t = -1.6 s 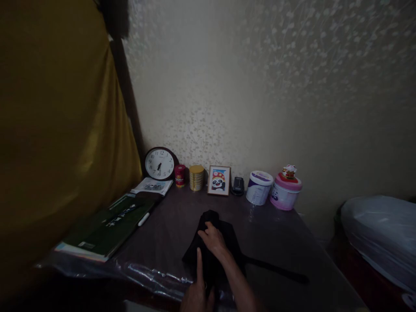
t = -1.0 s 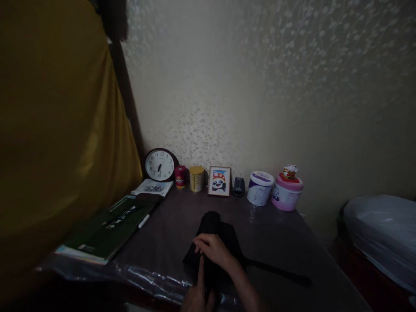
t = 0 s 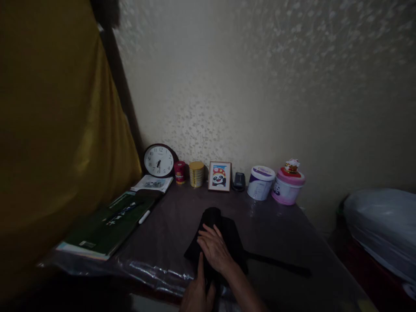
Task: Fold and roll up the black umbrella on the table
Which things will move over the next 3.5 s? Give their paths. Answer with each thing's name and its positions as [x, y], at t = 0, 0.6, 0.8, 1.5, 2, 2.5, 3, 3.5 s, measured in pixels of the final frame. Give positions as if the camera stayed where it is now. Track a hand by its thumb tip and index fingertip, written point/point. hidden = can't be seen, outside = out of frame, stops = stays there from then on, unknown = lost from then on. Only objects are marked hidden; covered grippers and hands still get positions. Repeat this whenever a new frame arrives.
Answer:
left hand: [209, 283]/[199, 256] [209, 281]/[198, 254] [209, 282]/[198, 255] [210, 283]/[199, 255] [209, 285]/[200, 255] [210, 284]/[201, 255] [206, 283]/[202, 250] [207, 273]/[200, 258]
right hand: [200, 241]/[194, 242] [245, 243]/[241, 237] [245, 243]/[241, 238] [247, 241]/[241, 237] [210, 221]/[209, 214] [208, 220]/[212, 211] stops

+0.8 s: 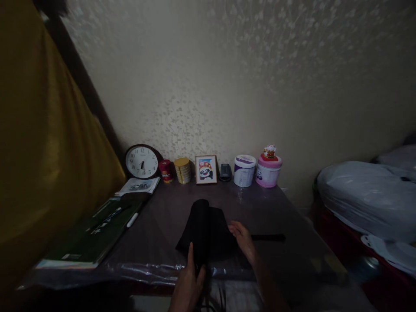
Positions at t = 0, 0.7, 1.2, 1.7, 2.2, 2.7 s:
right hand: [232, 226]/[229, 223] [233, 224]/[229, 221] [199, 212]/[198, 205] [197, 212]/[200, 203] stops

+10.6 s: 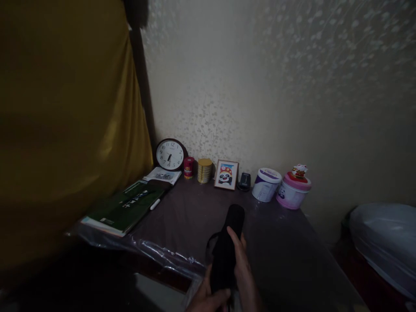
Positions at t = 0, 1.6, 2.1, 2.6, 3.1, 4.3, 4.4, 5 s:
black folding umbrella: [227, 250] [224, 247] [221, 241] stops

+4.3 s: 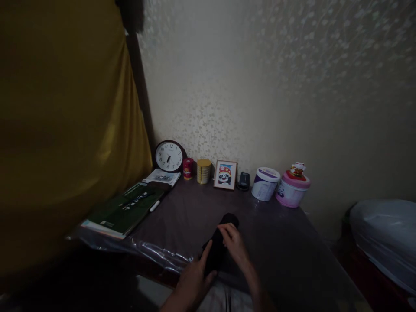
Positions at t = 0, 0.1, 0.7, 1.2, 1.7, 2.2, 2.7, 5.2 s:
black folding umbrella: [219, 243] [220, 243] [220, 242] [221, 242] [220, 243] [215, 240] [210, 236] hidden
left hand: [212, 271]/[210, 240] [211, 273]/[209, 241] [195, 279]/[213, 250] [195, 277]/[211, 249] [202, 279]/[206, 243] [194, 260]/[193, 235] [188, 258]/[189, 232] unknown
right hand: [223, 227]/[219, 230] [233, 226]/[229, 226] [248, 241]/[244, 240] [216, 234]/[211, 229] [252, 242]/[248, 240] [254, 248]/[249, 246] [251, 248]/[247, 246] unknown

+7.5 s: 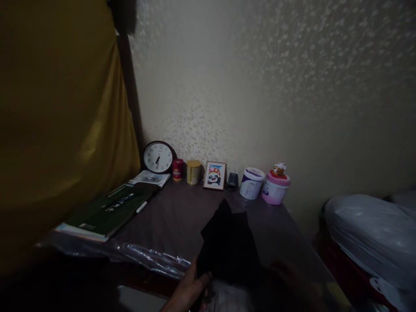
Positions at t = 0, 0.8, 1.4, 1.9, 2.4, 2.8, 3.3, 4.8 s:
right hand: [275, 264]/[270, 264] [230, 222]/[223, 221] [210, 217]/[204, 217] [208, 217]/[202, 217] [218, 247]/[210, 244] [213, 236]/[209, 230] [221, 207]/[220, 207] [212, 223]/[214, 216]

